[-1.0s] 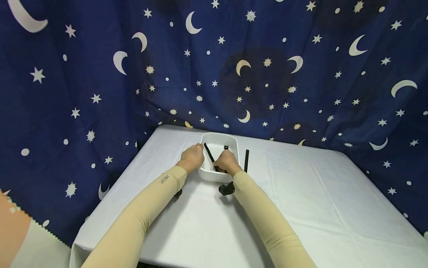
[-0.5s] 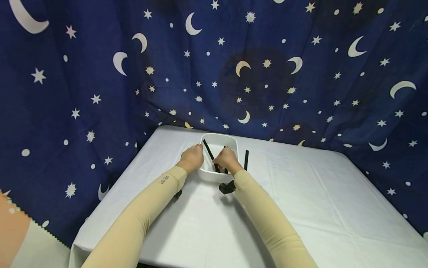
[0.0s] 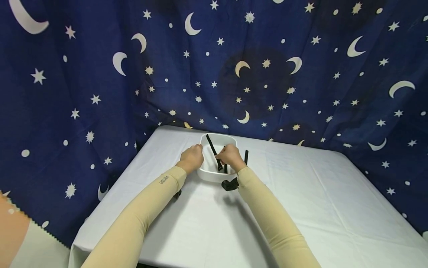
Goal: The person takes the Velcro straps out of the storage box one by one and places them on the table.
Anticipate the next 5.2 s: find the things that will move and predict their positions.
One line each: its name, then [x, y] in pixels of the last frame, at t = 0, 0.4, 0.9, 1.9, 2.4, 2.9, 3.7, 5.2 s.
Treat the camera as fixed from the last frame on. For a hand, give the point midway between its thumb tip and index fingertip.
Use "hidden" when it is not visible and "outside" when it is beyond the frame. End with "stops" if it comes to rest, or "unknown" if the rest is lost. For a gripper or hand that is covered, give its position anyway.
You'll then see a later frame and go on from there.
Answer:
black Velcro strap: [214, 152] [216, 149] [220, 145] [228, 147] [235, 148] [240, 148] [250, 151] [259, 164]
right hand: [224, 159] [226, 156] [230, 152] [239, 154] [246, 155] [249, 156] [258, 158] [267, 170]

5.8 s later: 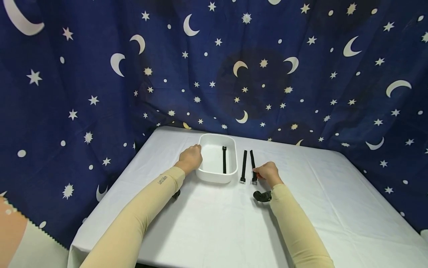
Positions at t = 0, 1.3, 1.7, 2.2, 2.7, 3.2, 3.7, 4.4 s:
right hand: [262, 172] [263, 169] [261, 164] [256, 158] [248, 153] [243, 151] [239, 152] [236, 155]

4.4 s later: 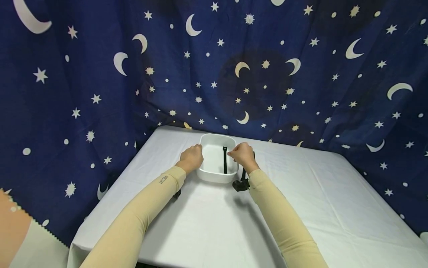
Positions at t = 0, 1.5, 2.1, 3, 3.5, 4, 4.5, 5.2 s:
black Velcro strap: [225, 160] [225, 160] [223, 151] [220, 152] [220, 152] stops
right hand: [237, 156] [229, 162] [229, 166] [228, 167] [227, 167] [228, 166] [227, 163] [229, 160]

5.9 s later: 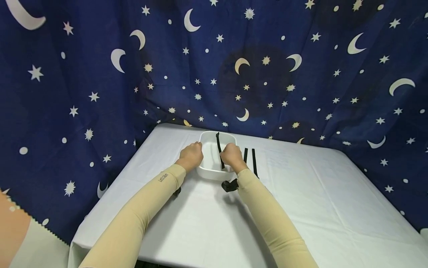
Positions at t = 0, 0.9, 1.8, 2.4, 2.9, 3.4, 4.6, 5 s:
black Velcro strap: [220, 150] [225, 147] [230, 145] [240, 146] [244, 147] [248, 149] [258, 156] [261, 157]
right hand: [232, 156] [237, 153] [240, 152] [249, 154] [253, 154] [256, 155] [266, 161] [270, 163]

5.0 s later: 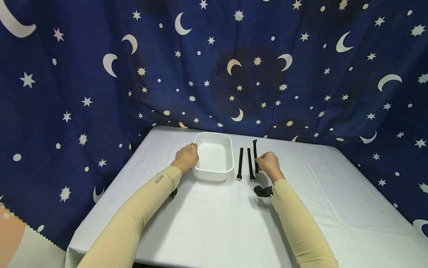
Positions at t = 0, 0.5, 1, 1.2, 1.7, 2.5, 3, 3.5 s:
black Velcro strap: [255, 156] [261, 157] [262, 162] [262, 163] [263, 164] stops
right hand: [264, 162] [269, 163] [270, 168] [271, 169] [272, 171] stops

